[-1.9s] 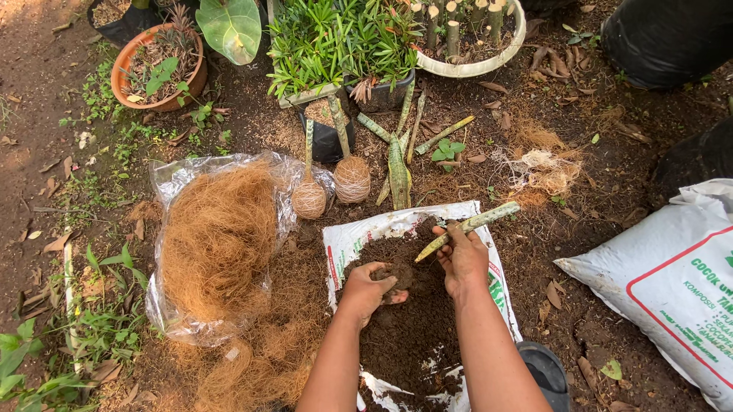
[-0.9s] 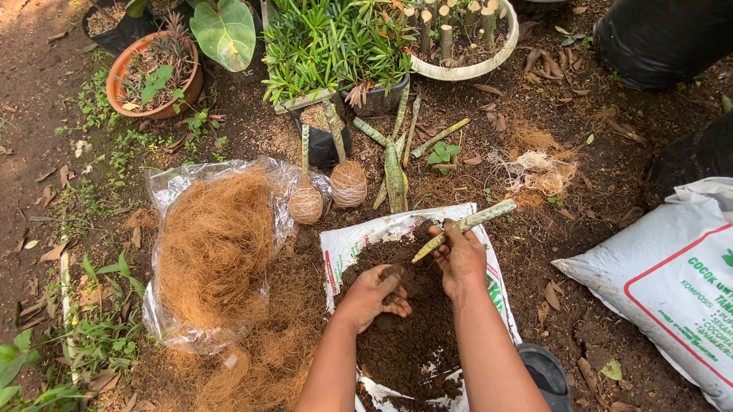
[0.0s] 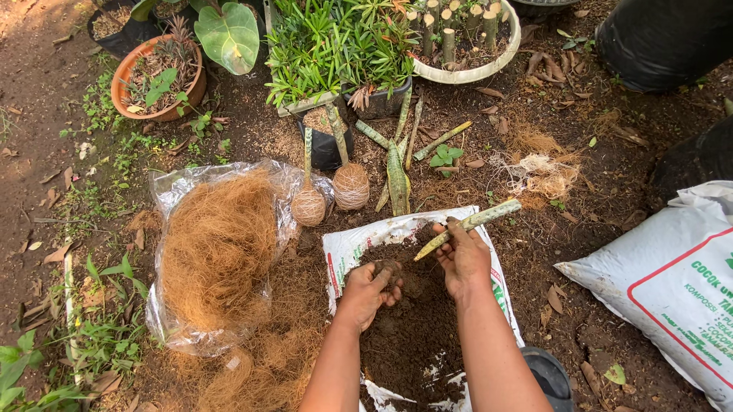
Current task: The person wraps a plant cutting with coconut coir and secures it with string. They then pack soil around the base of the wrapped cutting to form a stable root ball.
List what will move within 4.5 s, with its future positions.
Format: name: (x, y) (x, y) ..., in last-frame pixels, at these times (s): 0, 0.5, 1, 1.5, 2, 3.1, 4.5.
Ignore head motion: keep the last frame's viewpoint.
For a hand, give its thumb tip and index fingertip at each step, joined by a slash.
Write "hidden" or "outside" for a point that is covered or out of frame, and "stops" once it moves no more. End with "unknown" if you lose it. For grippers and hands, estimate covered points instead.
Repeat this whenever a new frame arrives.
snake plant leaf cutting: (467, 223) (466, 223) (465, 222) (465, 223) (464, 224) (424, 229) (341, 238)
ball of dark soil: (387, 275) (389, 277) (393, 287) (397, 290) (391, 282) (402, 288) (376, 308)
left hand: (391, 268)/(399, 267) (395, 269)/(396, 255) (395, 269)/(407, 275) (400, 279)/(409, 272) (396, 273)/(396, 267) (394, 273)/(405, 271) (361, 293)/(370, 274)
right hand: (451, 225)/(456, 226) (451, 225)/(451, 225) (449, 224)/(447, 225) (449, 225)/(447, 226) (449, 226)/(448, 227) (410, 246)/(407, 241) (398, 324)/(388, 299)

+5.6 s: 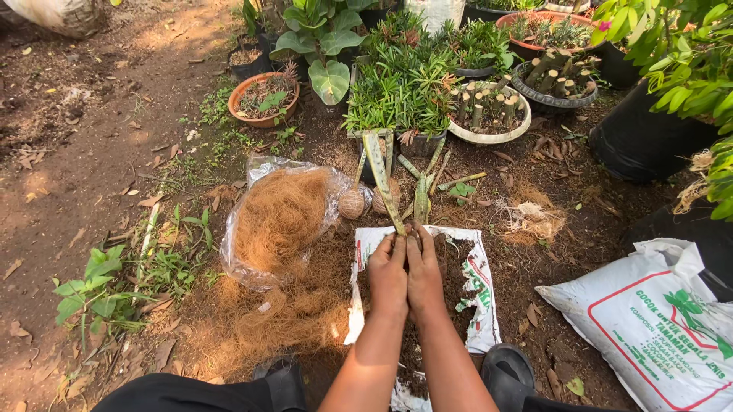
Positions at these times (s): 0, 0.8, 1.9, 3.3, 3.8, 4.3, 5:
snake plant leaf cutting: (383, 185) (376, 220) (406, 225) (400, 224) (390, 234) stops
ball of dark soil: (405, 247) (417, 261) (430, 271) (419, 274) (426, 268) (423, 270) (419, 271)
left hand: (402, 240)/(409, 233) (406, 234)/(406, 229) (428, 251)/(434, 250) (423, 249)/(428, 242) (422, 252)/(419, 243) stops
right hand: (411, 242)/(413, 225) (428, 243)/(419, 240) (443, 254)/(425, 252) (431, 245)/(419, 276) (440, 242)/(424, 251) (436, 248)/(421, 252) (429, 255)/(417, 244)

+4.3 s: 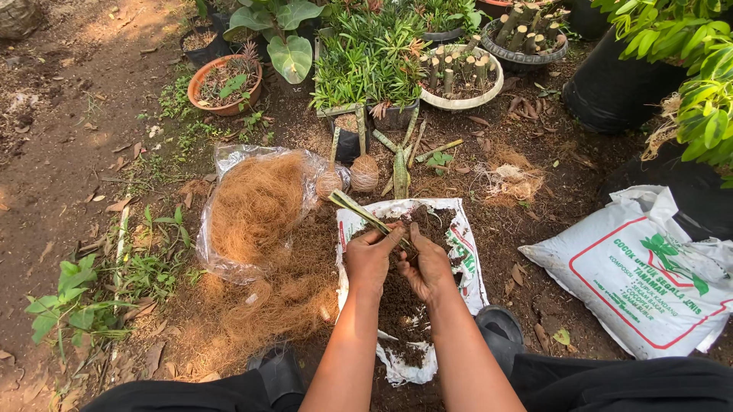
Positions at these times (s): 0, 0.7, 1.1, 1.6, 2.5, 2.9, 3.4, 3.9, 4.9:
snake plant leaf cutting: (369, 217) (366, 215) (368, 221) (356, 213) (383, 206) (355, 211) (425, 206) (386, 200) (371, 187)
ball of dark soil: (405, 250) (401, 252) (405, 257) (398, 249) (396, 252) (396, 245) (404, 242) (394, 249) (385, 248)
left hand: (400, 232)/(398, 225) (398, 229)/(397, 224) (398, 235)/(397, 231) (383, 227)/(389, 223) (399, 235)/(408, 232) (387, 229)/(389, 224) (382, 229)/(397, 219) (381, 234)/(398, 228) (365, 229)/(391, 226)
right hand: (416, 226)/(402, 232) (410, 234)/(397, 224) (427, 228)/(408, 240) (409, 230)/(397, 241) (408, 239)/(389, 248) (409, 230)/(398, 236) (423, 227)/(400, 247) (399, 231)/(385, 239) (393, 230)/(374, 239)

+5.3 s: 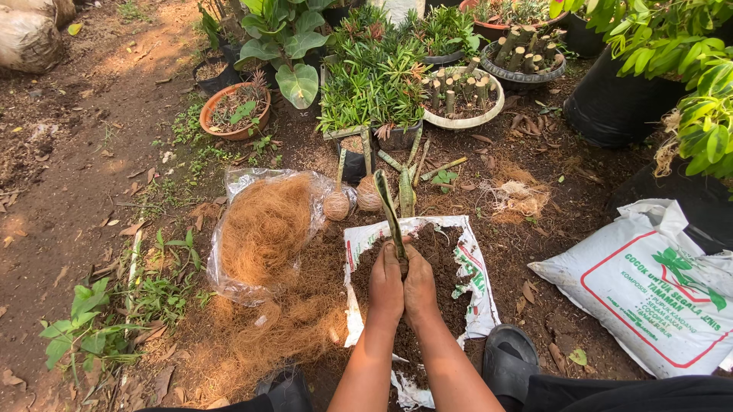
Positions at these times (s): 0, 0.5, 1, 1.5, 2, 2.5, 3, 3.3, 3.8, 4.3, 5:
snake plant leaf cutting: (391, 215) (406, 204) (345, 219) (378, 232) (367, 209) (387, 193) (383, 188) (366, 187) (371, 180) (367, 180) (375, 186)
ball of dark soil: (402, 263) (398, 253) (369, 255) (366, 253) (375, 254) (386, 250) (383, 247) (384, 247) (384, 249) (379, 248) (396, 243)
left hand: (389, 247)/(408, 241) (382, 239)/(400, 234) (379, 248)/(373, 239) (380, 255)/(367, 239) (355, 243)/(377, 242) (376, 239)/(388, 235) (376, 239)/(385, 231) (373, 236)/(389, 233) (369, 234)/(382, 233) (361, 227)/(388, 219) (385, 235)/(394, 228)
right hand: (413, 248)/(390, 250) (418, 239)/(397, 238) (404, 274)/(407, 268) (394, 291)/(397, 284) (406, 243)/(408, 232) (388, 248)/(391, 248) (393, 251)/(391, 245) (386, 247)/(386, 244) (389, 245)/(386, 241) (388, 239)/(389, 230) (415, 226)/(395, 221)

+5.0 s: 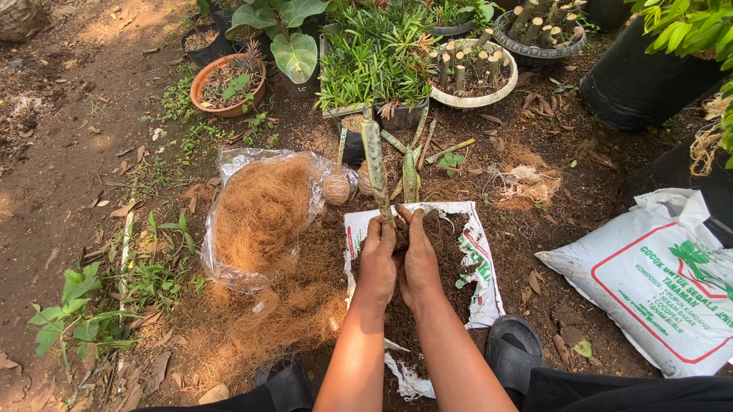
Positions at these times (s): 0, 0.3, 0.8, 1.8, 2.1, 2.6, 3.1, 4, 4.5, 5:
snake plant leaf cutting: (377, 172) (405, 183) (400, 183) (383, 167) (377, 178) (427, 184) (411, 201) (452, 179) (454, 168) (426, 220)
ball of dark soil: (399, 233) (396, 242) (398, 243) (404, 238) (401, 242) (407, 251) (406, 254) (417, 239) (440, 233) (416, 250)
left hand: (387, 225)/(396, 217) (378, 219)/(389, 213) (383, 223)/(395, 216) (396, 227)/(394, 210) (388, 226)/(387, 207) (380, 223)/(396, 214) (391, 223)/(394, 212) (352, 224)/(359, 212) (377, 228)/(383, 222) (396, 230)/(402, 227)
right hand: (420, 216)/(397, 210) (405, 217)/(385, 215) (409, 221)/(398, 221) (416, 221)/(399, 213) (410, 226)/(400, 217) (432, 220)/(419, 218) (413, 227)/(409, 204) (436, 219)/(420, 206) (472, 213)/(438, 212) (422, 221)/(409, 229)

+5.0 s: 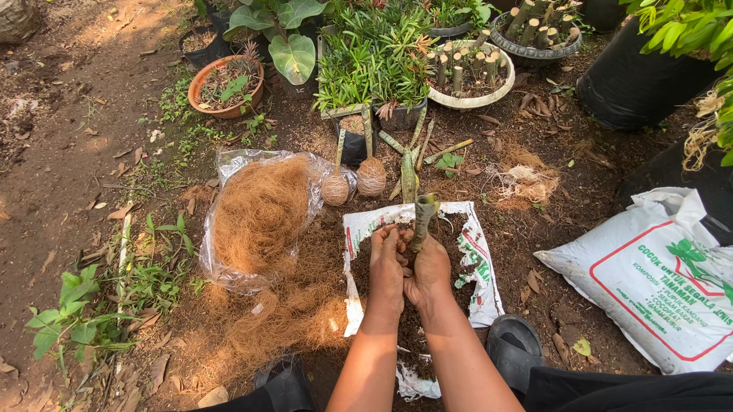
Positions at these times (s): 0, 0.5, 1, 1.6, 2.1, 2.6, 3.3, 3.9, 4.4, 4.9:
snake plant leaf cutting: (423, 221) (365, 203) (357, 199) (401, 180) (402, 176) (429, 167) (422, 171) (440, 193) (380, 191) (387, 181)
ball of dark soil: (413, 251) (398, 238) (387, 243) (399, 243) (398, 241) (398, 234) (397, 238) (404, 250) (389, 243) (390, 240)
left hand: (393, 231)/(400, 228) (381, 225)/(394, 224) (373, 218)/(388, 233) (384, 222)/(392, 257) (380, 223)/(403, 253) (379, 228)/(400, 241) (374, 224)/(395, 246) (388, 235)/(406, 247) (370, 225)/(389, 242) (376, 222)/(395, 231)
right hand: (419, 222)/(406, 230) (415, 215)/(392, 204) (398, 223)/(383, 226) (408, 224)/(392, 229) (411, 220)/(395, 241) (415, 215)/(394, 223) (406, 217)/(386, 214) (409, 226)/(377, 221) (400, 221)/(383, 239) (394, 223)/(382, 223)

